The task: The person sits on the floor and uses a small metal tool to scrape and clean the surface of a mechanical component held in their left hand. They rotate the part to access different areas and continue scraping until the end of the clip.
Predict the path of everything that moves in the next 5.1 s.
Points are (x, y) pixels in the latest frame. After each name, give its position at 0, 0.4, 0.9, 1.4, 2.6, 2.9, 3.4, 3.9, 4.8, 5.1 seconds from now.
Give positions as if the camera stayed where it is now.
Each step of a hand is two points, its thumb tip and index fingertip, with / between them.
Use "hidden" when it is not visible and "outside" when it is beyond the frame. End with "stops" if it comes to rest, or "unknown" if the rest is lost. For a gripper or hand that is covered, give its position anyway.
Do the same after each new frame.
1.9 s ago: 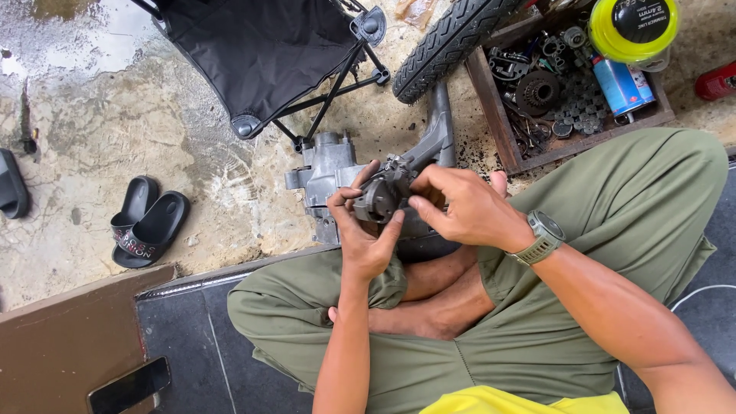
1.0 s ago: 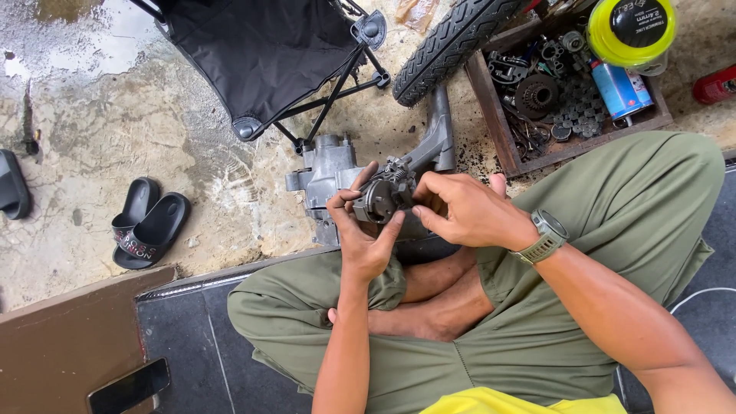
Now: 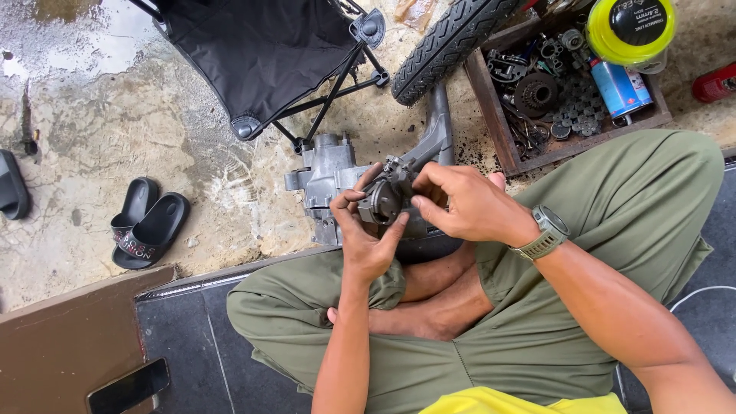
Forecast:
left hand: (403, 215)/(362, 198) (402, 214)/(361, 199) (396, 212)/(356, 199) (405, 216)/(365, 200) (406, 217)/(366, 198) (412, 217)/(372, 197) (400, 215)/(360, 191) (405, 217)/(365, 189) (393, 213)/(354, 183) (396, 215)/(360, 182)

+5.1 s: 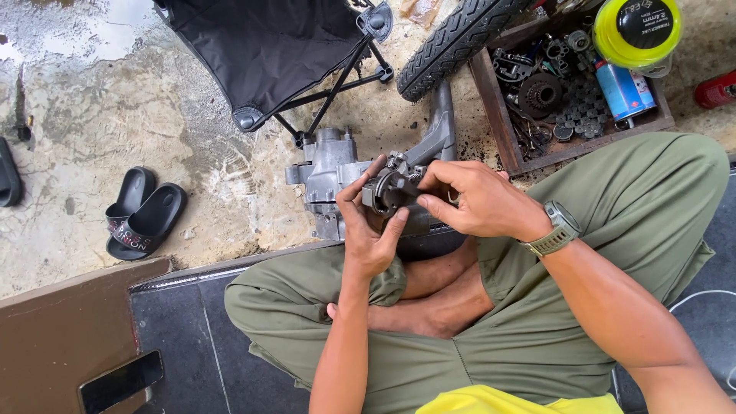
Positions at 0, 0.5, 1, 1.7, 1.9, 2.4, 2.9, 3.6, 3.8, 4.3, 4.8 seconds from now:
small metal mechanism with round plate and spring: (390, 187) (390, 187) (390, 187) (394, 186) (395, 186) (396, 184) (394, 182) (393, 181) (391, 183) (312, 176) (201, 145)
small dark wire brush: (419, 192) (419, 189) (423, 191) (426, 192) (424, 195) (428, 188) (426, 184) (421, 193) (424, 185) (433, 160) (380, 157)
left hand: (402, 210)/(366, 176) (404, 209)/(368, 173) (401, 209)/(367, 173) (409, 212)/(371, 170) (409, 209)/(370, 168) (412, 206)/(372, 166) (409, 203)/(369, 164) (406, 203)/(366, 164) (407, 202)/(366, 162) (324, 196)/(279, 170) (193, 162)/(181, 142)
right hand: (426, 194)/(425, 196) (424, 187)/(427, 193) (430, 195)/(432, 194) (430, 194)/(433, 195) (427, 196)/(428, 199) (433, 191)/(435, 195) (433, 188)/(435, 191) (431, 195)/(433, 200) (430, 189)/(431, 191) (429, 163)/(426, 154) (397, 162)/(383, 151)

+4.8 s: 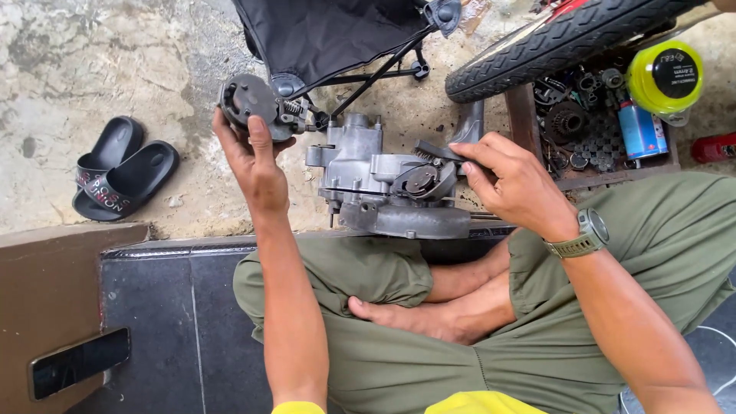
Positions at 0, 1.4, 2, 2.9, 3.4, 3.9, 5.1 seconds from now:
small metal mechanism with round plate and spring: (260, 106) (337, 153) (308, 157) (324, 161) (345, 163) (358, 164) (338, 156)
small dark wire brush: (449, 155) (493, 136) (506, 131) (497, 136) (507, 135) hidden (476, 145)
oval metal cover piece: (417, 182) (477, 156) (493, 150) (485, 153) (496, 149) (551, 128) (555, 140)
left hand: (250, 123)/(234, 98) (316, 163)/(322, 137) (279, 159)/(311, 145) (293, 159)/(329, 148) (318, 158)/(349, 147) (332, 159)/(358, 148) (314, 153)/(346, 139)
right hand: (468, 164)/(453, 150) (474, 178)/(490, 140) (487, 161)/(510, 138) (476, 160)/(499, 145) (484, 154)/(516, 140) (552, 121)/(573, 133) (488, 144)/(483, 145)

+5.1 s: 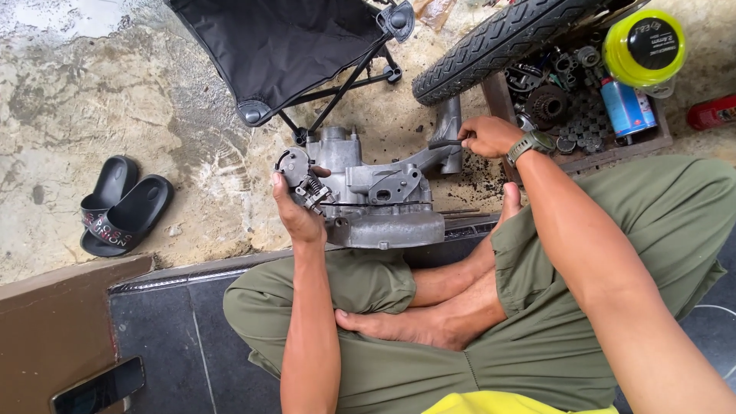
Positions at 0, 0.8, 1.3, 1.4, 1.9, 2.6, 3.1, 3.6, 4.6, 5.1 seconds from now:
small metal mechanism with round plate and spring: (301, 176) (309, 170) (307, 173) (306, 172) (301, 173) (295, 174) (297, 172) (265, 176) (226, 152) (202, 153)
small dark wire brush: (453, 143) (469, 154) (460, 158) (459, 158) (446, 160) (467, 130) (480, 109) (447, 114) (368, 126) (350, 126)
left hand: (276, 177)/(307, 159) (281, 169)/(315, 154) (280, 169)/(315, 158) (277, 169)/(313, 157) (274, 170)/(312, 158) (267, 174)/(294, 152) (270, 173)/(300, 153) (235, 181)/(260, 158) (194, 153)/(216, 129) (171, 157)/(192, 140)
right hand: (464, 141)/(461, 141) (475, 150)/(489, 155) (474, 155)/(480, 166) (473, 158)/(480, 164) (462, 159)/(470, 171) (464, 137)/(467, 152) (484, 125)/(483, 124) (457, 138)/(462, 140) (383, 131)/(382, 129) (362, 126)/(364, 125)

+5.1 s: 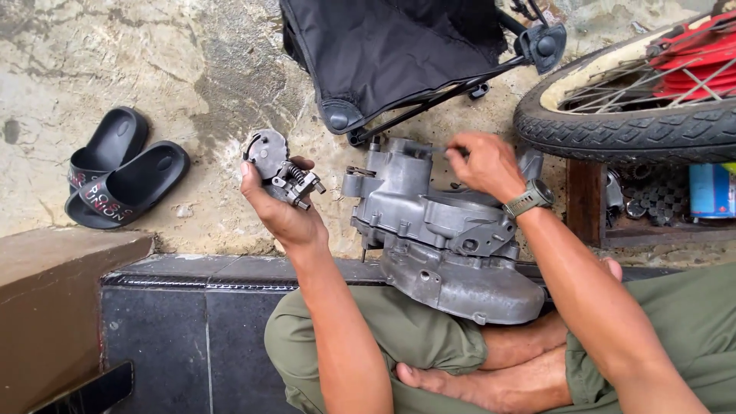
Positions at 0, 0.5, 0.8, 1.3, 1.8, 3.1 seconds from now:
small metal mechanism with round plate and spring: (279, 166) (260, 175) (256, 176) (257, 174) (261, 174) (272, 171)
small dark wire brush: (432, 149) (406, 149) (386, 171) (376, 189) (382, 169) (389, 151)
left hand: (244, 167)/(268, 145) (220, 175)/(245, 157) (216, 177)/(246, 160) (217, 176)/(248, 158) (222, 175)/(251, 158) (236, 174)/(267, 154)
right hand: (448, 154)/(448, 152) (421, 152)/(419, 152) (404, 173)/(401, 169) (394, 183)/(395, 184) (402, 168)/(404, 169) (405, 149)/(411, 151)

